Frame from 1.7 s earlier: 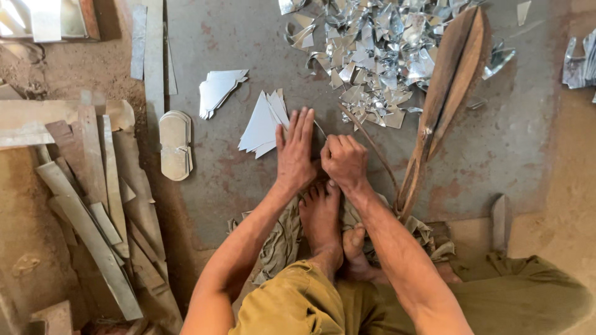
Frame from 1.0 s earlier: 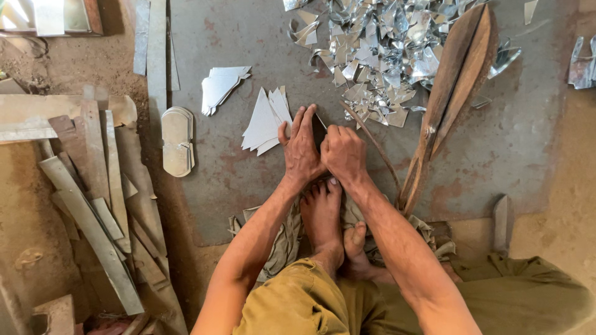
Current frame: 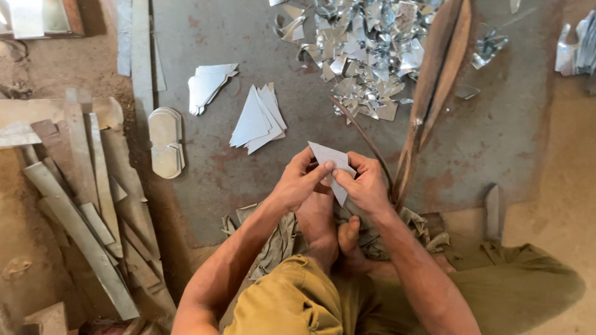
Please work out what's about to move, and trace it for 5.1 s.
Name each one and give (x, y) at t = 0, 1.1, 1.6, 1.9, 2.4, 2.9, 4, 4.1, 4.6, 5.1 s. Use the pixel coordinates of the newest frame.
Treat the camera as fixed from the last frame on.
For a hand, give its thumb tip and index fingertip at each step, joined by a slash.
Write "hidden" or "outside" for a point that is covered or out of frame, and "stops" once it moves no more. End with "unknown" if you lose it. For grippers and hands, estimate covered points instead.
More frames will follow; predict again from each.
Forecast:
notched triangular sheet-metal piece: (333, 167) (328, 155) (332, 171) (351, 206) (347, 209) (344, 182) (344, 146) (347, 144) outside (409, 40)
left hand: (336, 158)/(340, 151) (319, 148)/(327, 146) (332, 166)/(334, 159) (355, 206)/(355, 195) (350, 210)/(336, 194) (343, 182)/(345, 166) (342, 148)/(338, 137) (346, 147)/(341, 135) outside (411, 47)/(409, 30)
right hand: (336, 170)/(333, 168) (360, 179)/(364, 164) (344, 218)/(368, 163) (348, 251)/(357, 170) (348, 244)/(345, 174) (354, 221)/(363, 160) (380, 171)/(384, 159) (382, 169)/(386, 158) (374, 244)/(408, 216) (377, 258)/(373, 242)

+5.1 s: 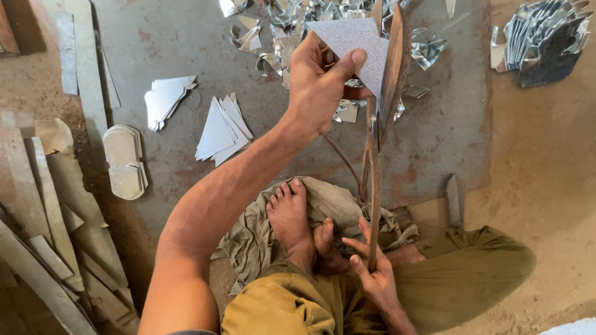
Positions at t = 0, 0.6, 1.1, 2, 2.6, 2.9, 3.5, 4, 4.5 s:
notched triangular sheet-metal piece: (357, 47) (357, 46) (353, 49) (353, 49) (364, 67) (369, 79) (372, 79) (354, 99) (357, 101)
left hand: (359, 52)/(355, 37) (362, 53)/(357, 36) (360, 53)/(352, 39) (359, 55)/(347, 30) (372, 60)/(400, 45) (362, 72)/(376, 70) (355, 67)/(384, 65) (354, 106)/(350, 87) (359, 104)/(357, 87)
right hand: (352, 255)/(347, 240) (357, 245)/(365, 215) (351, 237)/(352, 216) (357, 232)/(349, 225) (356, 226)/(349, 218) (355, 237)/(347, 224) (355, 245)/(346, 230) (357, 244)/(349, 224) (357, 247)/(350, 224)

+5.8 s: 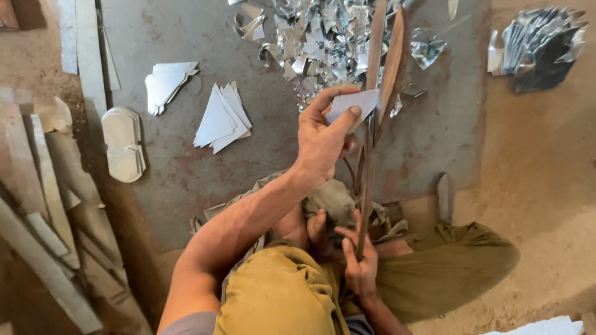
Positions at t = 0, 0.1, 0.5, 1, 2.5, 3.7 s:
notched triangular sheet-metal piece: (354, 104) (352, 104) (322, 67) (290, 180) (361, 178) (389, 48)
large rusty metal shears: (370, 127) (370, 128) (366, 115) (368, 120) stops
left hand: (359, 109)/(361, 92) (356, 104)/(360, 89) (327, 76)/(331, 51) (291, 182)/(295, 170) (333, 183)/(330, 182) (374, 63)/(369, 69)
right hand: (347, 241)/(338, 231) (345, 236)/(338, 225) (344, 239)/(348, 221) (317, 180)/(312, 160) (366, 191)/(361, 180) (350, 252)/(339, 241)

